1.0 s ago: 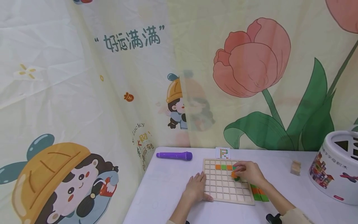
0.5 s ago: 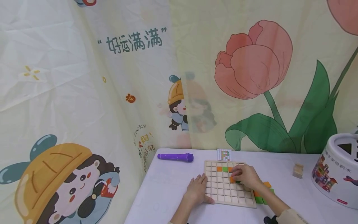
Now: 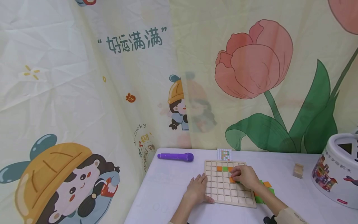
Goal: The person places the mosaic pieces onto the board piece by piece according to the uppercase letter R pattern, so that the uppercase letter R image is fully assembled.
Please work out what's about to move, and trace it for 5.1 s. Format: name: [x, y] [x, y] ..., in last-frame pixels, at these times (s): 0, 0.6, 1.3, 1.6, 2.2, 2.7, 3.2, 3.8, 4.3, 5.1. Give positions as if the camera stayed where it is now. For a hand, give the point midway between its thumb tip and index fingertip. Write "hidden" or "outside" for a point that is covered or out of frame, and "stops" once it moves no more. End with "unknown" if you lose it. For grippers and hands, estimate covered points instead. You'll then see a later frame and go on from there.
green square tile: hidden hidden [260, 182] [261, 183] [261, 182] [255, 180] [244, 178] [232, 178] [227, 178] [226, 180]
right hand: [231, 177] [244, 173] [259, 182] [261, 183] [262, 181] [256, 178] [245, 177] [233, 177] [226, 176] [226, 178]

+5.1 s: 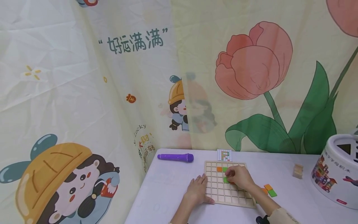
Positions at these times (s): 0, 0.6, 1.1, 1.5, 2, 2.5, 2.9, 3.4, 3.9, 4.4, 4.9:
orange square tile: [268, 187] [268, 188] [268, 188] [268, 188] [266, 187] [263, 183] [253, 178] [238, 175] [230, 176] [221, 178] [220, 179]
right hand: [226, 179] [238, 174] [255, 177] [265, 184] [265, 185] [265, 180] [254, 174] [238, 173] [230, 174] [221, 175] [219, 177]

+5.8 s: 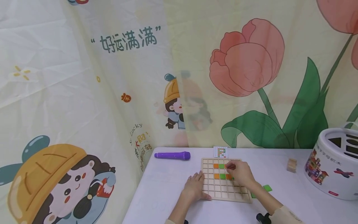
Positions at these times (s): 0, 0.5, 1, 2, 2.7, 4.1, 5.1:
green square tile: [251, 183] [251, 183] [251, 183] [239, 176] [224, 171] [216, 171] [216, 171]
right hand: [226, 169] [246, 176] [249, 181] [239, 172] [223, 168] [221, 169] [252, 183]

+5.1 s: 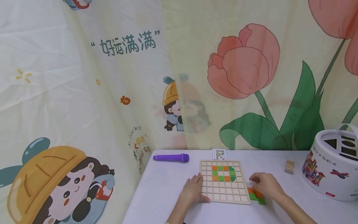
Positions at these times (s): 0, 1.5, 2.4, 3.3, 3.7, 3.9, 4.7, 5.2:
green square tile: [252, 197] [252, 197] [252, 196] [245, 187] [233, 183] [227, 182] [215, 183] [215, 184]
right hand: [251, 185] [252, 190] [250, 195] [243, 183] [233, 177] [228, 175] [214, 177] [215, 181]

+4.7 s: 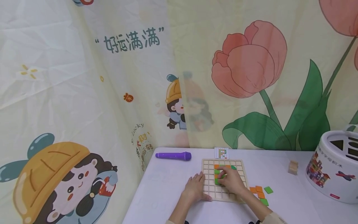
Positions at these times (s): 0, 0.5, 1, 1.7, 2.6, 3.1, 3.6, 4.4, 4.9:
orange square tile: [253, 190] [253, 190] [253, 190] [253, 190] [251, 188] [237, 183] [224, 182] stops
right hand: [217, 176] [217, 180] [227, 176] [252, 186] [250, 185] [236, 179] [224, 179] [225, 180] [242, 177]

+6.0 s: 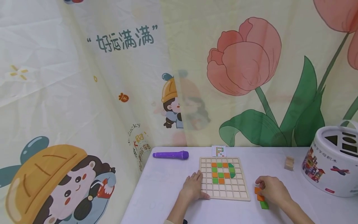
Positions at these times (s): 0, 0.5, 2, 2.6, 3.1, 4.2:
green square tile: [265, 205] [265, 205] [258, 198] [238, 185] [229, 186] [229, 187]
right hand: [258, 190] [256, 192] [258, 192] [238, 181] [229, 182] [247, 184]

